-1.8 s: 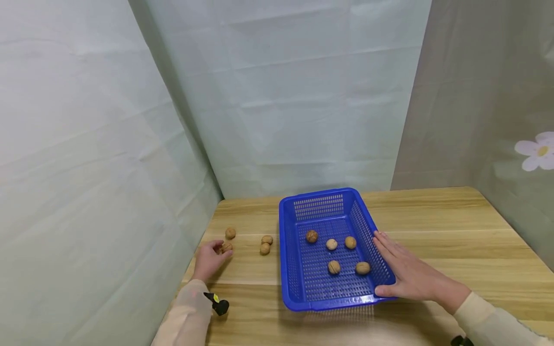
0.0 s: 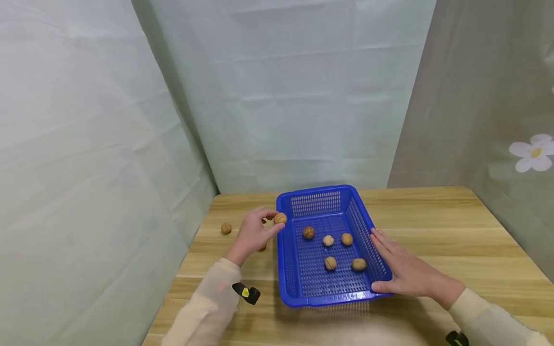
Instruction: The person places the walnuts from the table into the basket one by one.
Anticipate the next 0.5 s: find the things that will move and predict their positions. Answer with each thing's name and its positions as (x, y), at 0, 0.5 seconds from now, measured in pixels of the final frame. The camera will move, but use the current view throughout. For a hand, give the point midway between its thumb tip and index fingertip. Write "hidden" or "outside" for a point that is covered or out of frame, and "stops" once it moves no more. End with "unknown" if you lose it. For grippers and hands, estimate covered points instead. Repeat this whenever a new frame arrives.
brown walnut: (280, 219) (315, 209)
left hand: (273, 221) (307, 211)

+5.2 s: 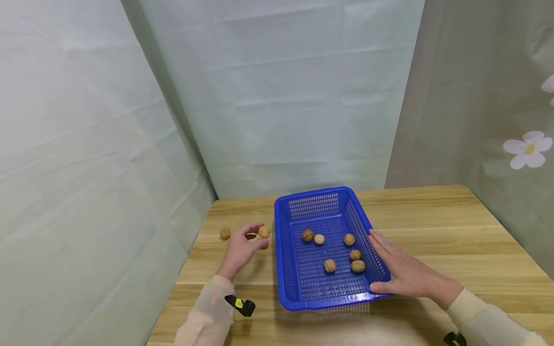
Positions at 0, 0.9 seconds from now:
brown walnut: (264, 232) (320, 209)
left hand: (257, 233) (313, 210)

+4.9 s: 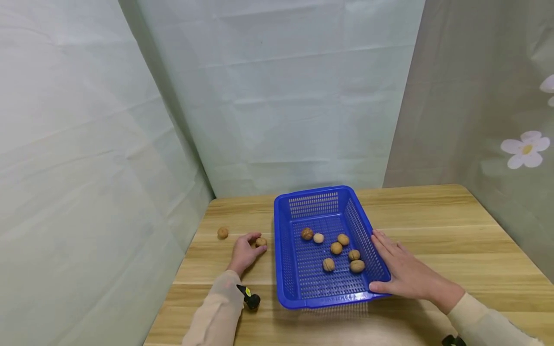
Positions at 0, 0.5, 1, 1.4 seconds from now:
oval brown walnut: (261, 242) (260, 234) (282, 227) (305, 227)
left hand: (254, 242) (255, 234) (276, 226) (300, 226)

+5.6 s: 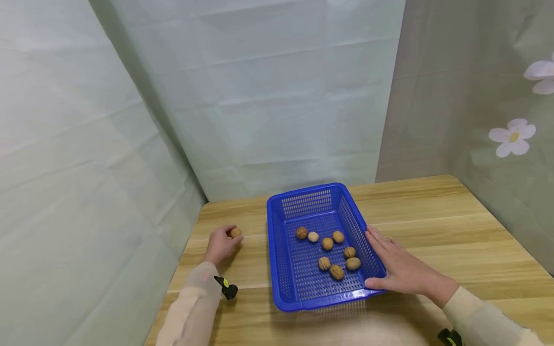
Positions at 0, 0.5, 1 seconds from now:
brown walnut: (235, 233) (258, 216) (293, 210)
left hand: (229, 231) (253, 216) (288, 210)

